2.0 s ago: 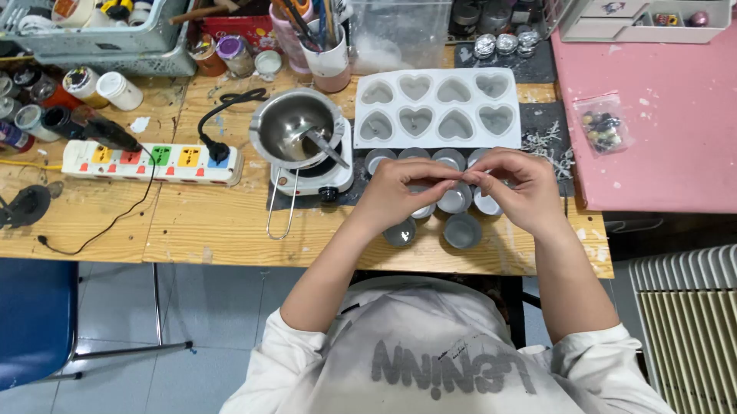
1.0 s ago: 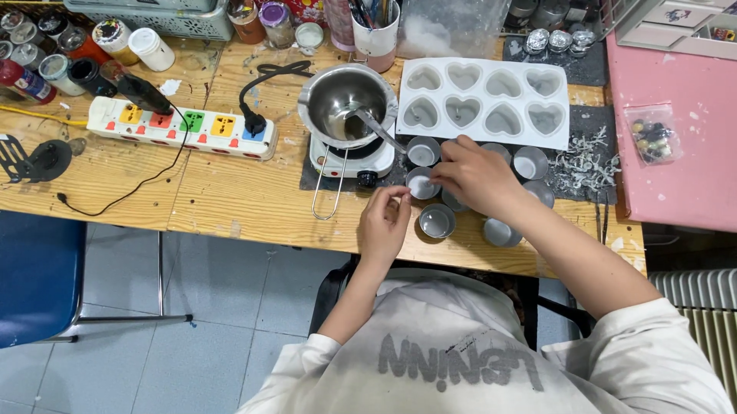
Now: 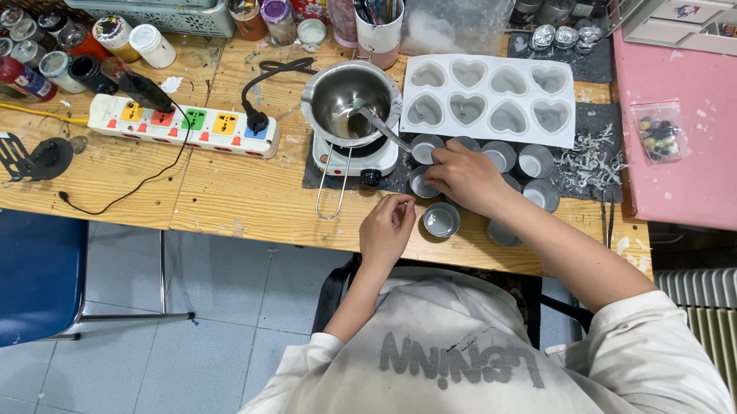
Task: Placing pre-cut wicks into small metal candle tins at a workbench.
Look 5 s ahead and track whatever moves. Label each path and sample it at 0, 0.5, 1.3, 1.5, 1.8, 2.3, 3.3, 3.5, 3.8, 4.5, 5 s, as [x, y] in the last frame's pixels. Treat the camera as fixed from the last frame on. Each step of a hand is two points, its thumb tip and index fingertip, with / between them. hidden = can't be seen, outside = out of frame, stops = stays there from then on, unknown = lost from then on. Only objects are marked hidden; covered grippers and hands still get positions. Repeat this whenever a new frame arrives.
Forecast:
short white wick with metal tab: hidden hidden hidden [618, 148] [623, 154] [568, 175] [521, 188] [513, 189] [505, 173] [464, 151] [464, 151]
left hand: [413, 206]/[410, 201] [415, 201]/[414, 197] [585, 151]/[588, 151] [591, 149]/[593, 147] [626, 163]/[621, 154] [563, 182]/[560, 178] [511, 198]/[513, 185] [503, 199]/[505, 184] [491, 194]/[483, 145] [419, 202]/[420, 197] [418, 203]/[420, 199]
right hand: [431, 187]/[432, 180] [491, 167]/[490, 159] [611, 154]/[619, 150] [622, 151]/[628, 150] [625, 157]/[630, 153] [571, 173]/[576, 173] [533, 187]/[539, 179] [527, 190]/[531, 182] [520, 175]/[521, 166] [468, 153]/[472, 147] [467, 154]/[470, 148]

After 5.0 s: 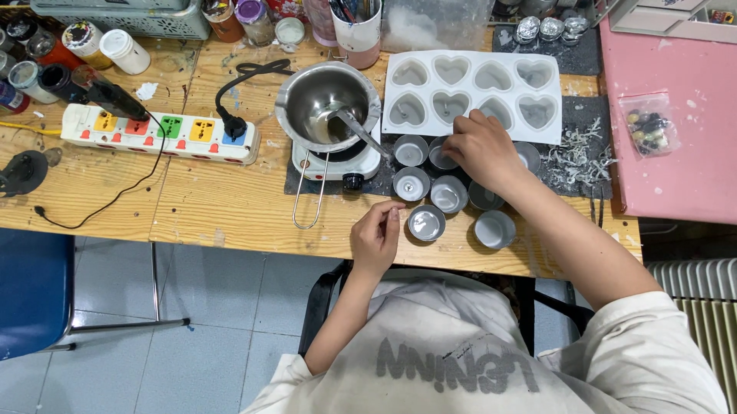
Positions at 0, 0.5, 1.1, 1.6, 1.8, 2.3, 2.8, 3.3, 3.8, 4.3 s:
short white wick with metal tab: hidden hidden hidden [589, 157] [593, 163] [553, 189] [521, 197] [497, 217] [479, 232] [469, 239]
left hand: [396, 210]/[399, 205] [478, 196]/[479, 183] [567, 159]/[566, 158] [569, 167]/[572, 162] [585, 166]/[575, 169] [545, 185]/[538, 190] [521, 205]/[527, 193] [495, 226]/[493, 212] [472, 241]/[477, 226] [466, 247]/[467, 225]
right hand: [447, 157]/[450, 151] [587, 128]/[593, 126] [580, 175]/[587, 166] [596, 163]/[600, 161] [602, 166]/[609, 157] [562, 195]/[566, 183] [528, 203]/[524, 185] [504, 217]/[508, 210] [489, 240]/[489, 229] [486, 249]/[489, 236]

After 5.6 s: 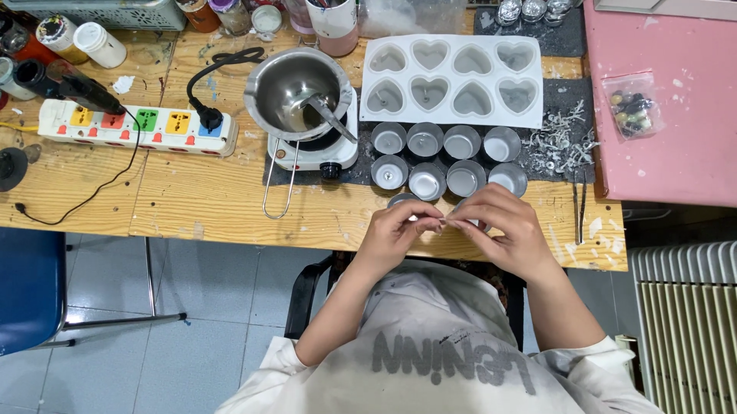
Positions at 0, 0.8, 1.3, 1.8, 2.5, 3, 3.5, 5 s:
short white wick with metal tab: [444, 221] [429, 183] [429, 184] [429, 176] stops
short white wick with metal tab: hidden hidden hidden hidden hidden [560, 152] [568, 161] [403, 209]
left hand: [432, 223]/[438, 215] [382, 203]/[386, 197] [376, 202]/[385, 196] [415, 191]/[418, 182] [541, 149]/[545, 145] [545, 153]/[548, 146] [551, 169]/[558, 142] [375, 206]/[379, 198]
right hand: [456, 225]/[455, 216] [431, 188]/[436, 184] [432, 189]/[436, 184] [530, 152]/[540, 137] [563, 165]/[573, 153] [561, 159]/[566, 145] [576, 163]/[580, 159] [421, 217]/[415, 211]

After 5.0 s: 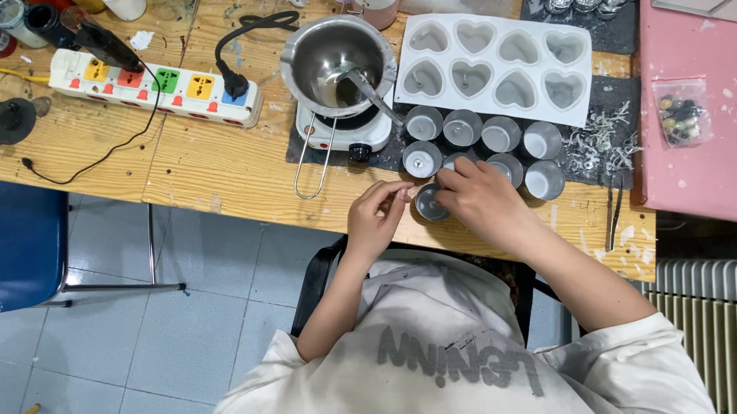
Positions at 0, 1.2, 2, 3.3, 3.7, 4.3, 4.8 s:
short white wick with metal tab: hidden hidden hidden hidden [612, 127] [620, 127] [626, 133]
left hand: [405, 193]/[410, 185] [405, 193]/[409, 188] [513, 186]/[517, 177] [590, 109]/[589, 109] [604, 120]/[598, 119] [621, 120]/[607, 117] [630, 134]/[616, 125]
right hand: [453, 208]/[447, 201] [449, 210]/[444, 204] [596, 161]/[599, 156] [605, 139]/[618, 136] [619, 134]/[627, 128] [627, 137]/[631, 130] [623, 140]/[639, 130]

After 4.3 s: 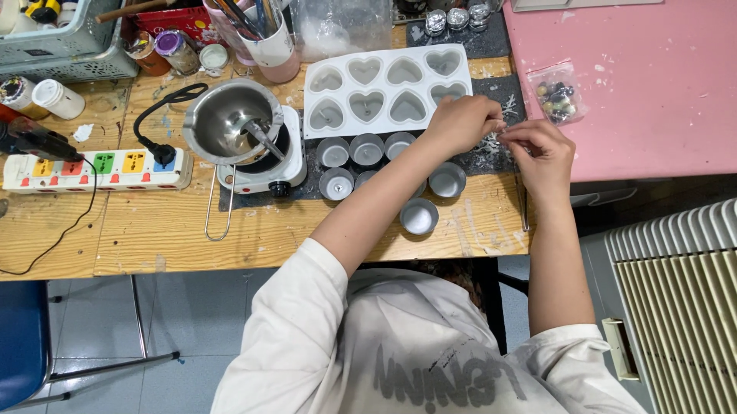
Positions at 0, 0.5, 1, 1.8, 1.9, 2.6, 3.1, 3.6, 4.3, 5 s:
short white wick with metal tab: [501, 132] [500, 138] [465, 147] [411, 142] [411, 138] [410, 146] [410, 147] [407, 145] [401, 156] [404, 152]
left hand: [502, 126]/[492, 126] [498, 139]/[488, 133] [454, 156]/[455, 145] [400, 146]/[397, 134] [403, 149]/[402, 138] [403, 156]/[405, 144] [407, 155]/[403, 146] [394, 145]/[394, 122] [383, 154]/[386, 142] [387, 154]/[388, 142]
right hand: [507, 140]/[506, 134] [502, 144]/[512, 133] [473, 149]/[483, 132] [418, 147]/[416, 130] [416, 144]/[413, 131] [415, 141]/[417, 137] [417, 144]/[417, 138] [416, 147]/[415, 137] [407, 161]/[407, 152] [414, 153]/[413, 140]

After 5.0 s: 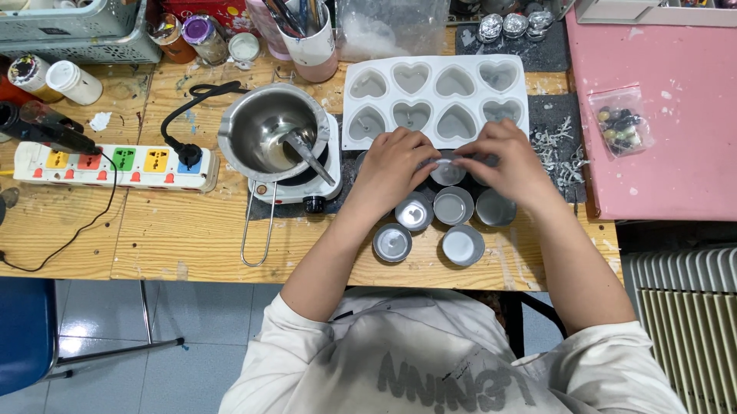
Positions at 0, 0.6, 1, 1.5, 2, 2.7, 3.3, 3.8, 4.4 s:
short white wick with metal tab: hidden hidden hidden hidden [559, 147] [572, 133] [502, 153] [495, 165] [487, 170]
left hand: [434, 171]/[436, 157] [475, 163]/[475, 154] [541, 146]/[551, 145] [532, 146]/[535, 145] [539, 147]/[540, 149] [567, 144]/[561, 137] [491, 165]/[495, 156] [441, 165]/[439, 156] [441, 173]/[437, 166]
right hand: [460, 169]/[460, 154] [586, 144]/[585, 135] [560, 162]/[559, 148] [555, 166]/[561, 158] [559, 161]/[567, 149] [583, 135]/[589, 126] [518, 152]/[523, 145] [505, 167]/[510, 158] [494, 175]/[495, 167]

